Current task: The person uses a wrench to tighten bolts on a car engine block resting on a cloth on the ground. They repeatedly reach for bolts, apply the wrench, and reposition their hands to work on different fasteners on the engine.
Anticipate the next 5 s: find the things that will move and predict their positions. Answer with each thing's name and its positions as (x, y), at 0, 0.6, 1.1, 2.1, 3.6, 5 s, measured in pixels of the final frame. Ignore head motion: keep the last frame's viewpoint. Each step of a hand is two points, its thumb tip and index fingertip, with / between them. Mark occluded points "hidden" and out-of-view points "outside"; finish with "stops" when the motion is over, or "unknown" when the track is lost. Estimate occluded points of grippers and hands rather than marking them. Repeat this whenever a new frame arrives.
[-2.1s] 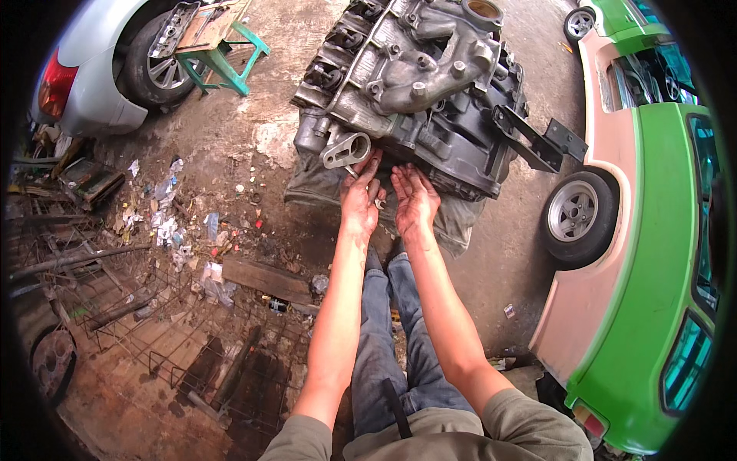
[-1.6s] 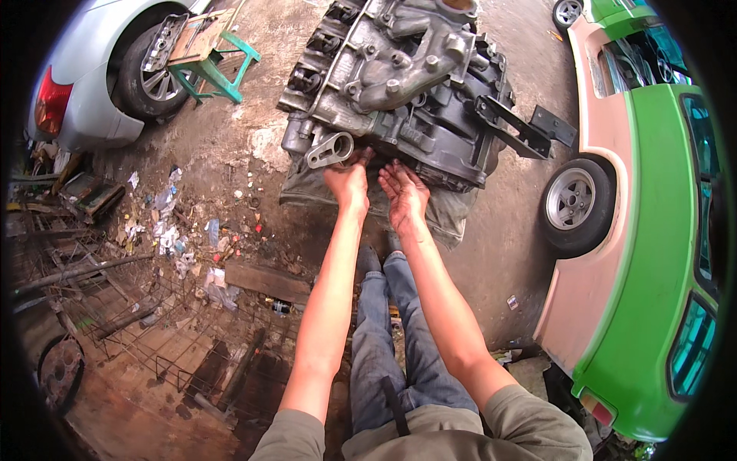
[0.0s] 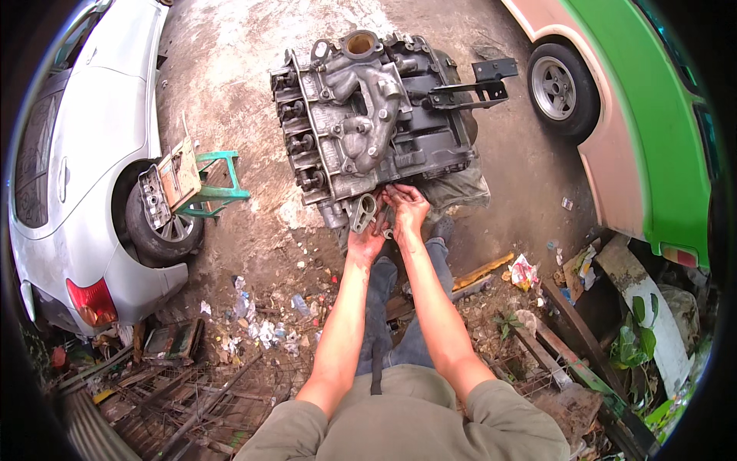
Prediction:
small silver combination wrench: (379, 230) (377, 231) (375, 232) (377, 232) (415, 191) (405, 185)
left hand: (358, 203)/(377, 192) (362, 204)/(375, 189) (357, 205)/(366, 199) (357, 206)/(370, 196) (330, 185)/(310, 169) (345, 181)/(335, 164)
right hand: (389, 186)/(393, 186) (392, 188)/(395, 185) (396, 184)/(390, 185) (400, 185)/(389, 189) (417, 195)/(414, 189) (411, 193)/(405, 186)

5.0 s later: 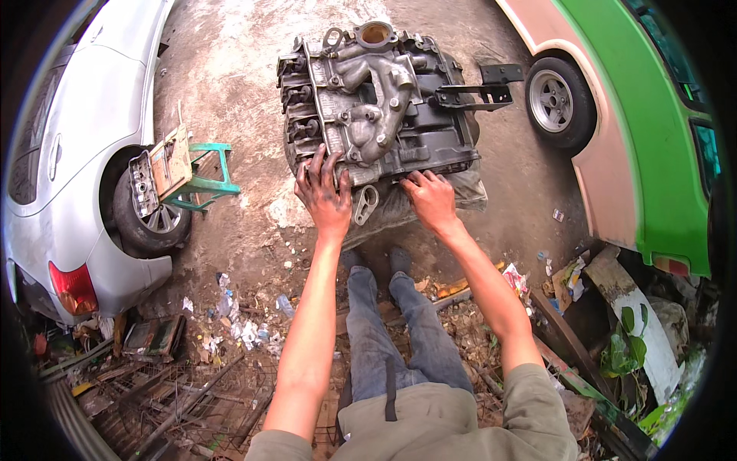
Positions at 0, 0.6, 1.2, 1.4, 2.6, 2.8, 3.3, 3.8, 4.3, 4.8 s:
small silver combination wrench: (405, 182) (405, 185) (409, 191) (409, 185) (396, 199) (404, 187) (402, 184) (391, 196) (401, 188) (401, 184)
right hand: (411, 191)/(405, 183) (403, 189)/(404, 181) (405, 196)/(406, 189) (413, 189)/(412, 181) (393, 201)/(395, 200) (405, 193)/(410, 189) (405, 189)/(408, 183) (392, 192)/(392, 190) (398, 192)/(402, 189) (402, 188)/(405, 184)

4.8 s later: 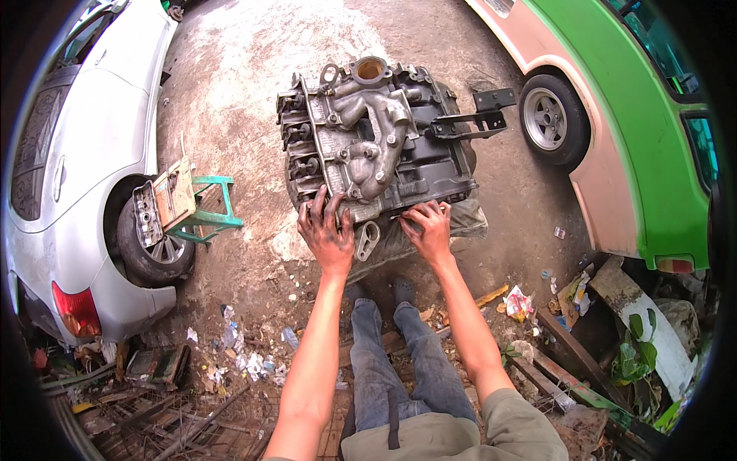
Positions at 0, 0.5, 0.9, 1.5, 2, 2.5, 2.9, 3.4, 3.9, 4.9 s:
right hand: (402, 221)/(405, 216) (405, 221)/(408, 217) (405, 221)/(408, 216) (394, 230)/(390, 225) (404, 222)/(409, 217) (407, 218)/(414, 213) (390, 226)/(391, 221) (404, 231)/(407, 227) (409, 219)/(413, 212) (409, 224)/(408, 216)

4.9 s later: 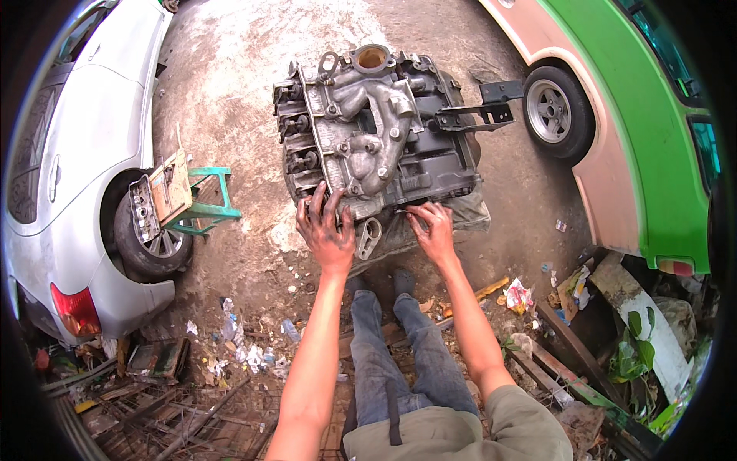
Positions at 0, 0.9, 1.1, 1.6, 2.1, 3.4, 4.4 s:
small silver combination wrench: (407, 211) (403, 214) (405, 213) (408, 212) (407, 210) (406, 210) (399, 229)
right hand: (411, 218)/(410, 210) (398, 216)/(404, 212) (387, 221)/(386, 218) (413, 215)/(417, 210) (412, 215)/(414, 211) (411, 215)/(415, 210) (399, 226)/(397, 225)

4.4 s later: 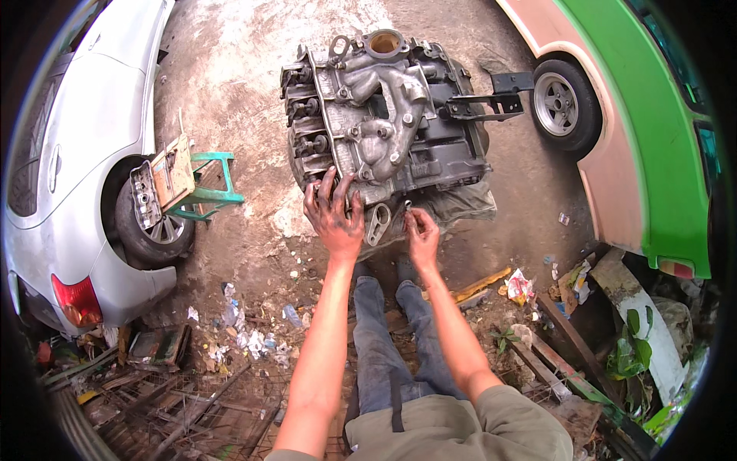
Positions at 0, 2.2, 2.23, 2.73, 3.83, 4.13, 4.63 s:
small silver combination wrench: (407, 216) (432, 214) (433, 213) (374, 249) (189, 216) (164, 176) (165, 159)
left hand: (355, 195)/(348, 176) (354, 193)/(348, 174) (354, 195)/(348, 174) (317, 305)/(293, 284) (174, 275)/(169, 268) (147, 234)/(145, 231) (144, 199)/(141, 197)
right hand: (406, 213)/(404, 212) (421, 220)/(419, 213) (420, 221)/(419, 213) (363, 264)/(358, 250) (190, 225)/(187, 223) (165, 183)/(163, 183) (164, 167)/(165, 166)

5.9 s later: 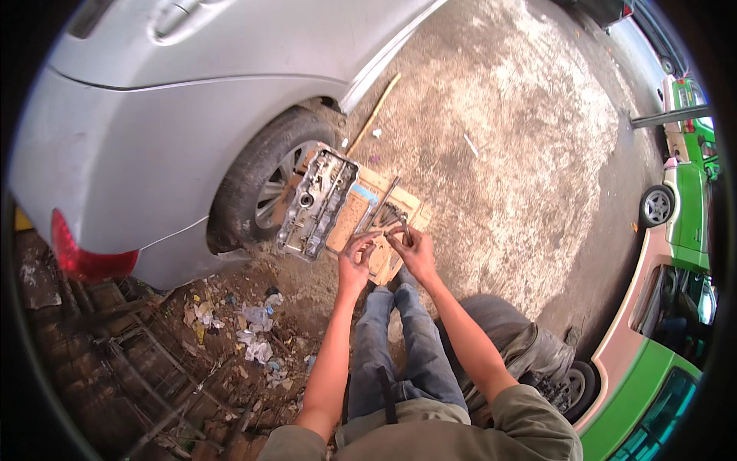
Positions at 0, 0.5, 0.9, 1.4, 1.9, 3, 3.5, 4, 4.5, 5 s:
small silver combination wrench: (405, 232) (436, 280) (454, 335) (434, 440) outside (479, 460) (482, 446) (484, 430) stops
small dark bolt: (385, 233) (411, 295) (426, 334) (428, 429) outside (466, 452) hidden hidden hidden hidden
left hand: (372, 246)/(376, 234) (410, 297)/(405, 288) (416, 337)/(425, 330) (421, 427)/(432, 429) outside (473, 454)/(472, 442) (480, 433)/(470, 419) (478, 425)/(478, 415) stops
right hand: (389, 239)/(392, 237) (415, 297)/(414, 293) (431, 342)/(429, 337) (429, 435)/(425, 430) outside (477, 458)/(473, 457) (479, 444)/(476, 444) (482, 428)/(481, 426) stops

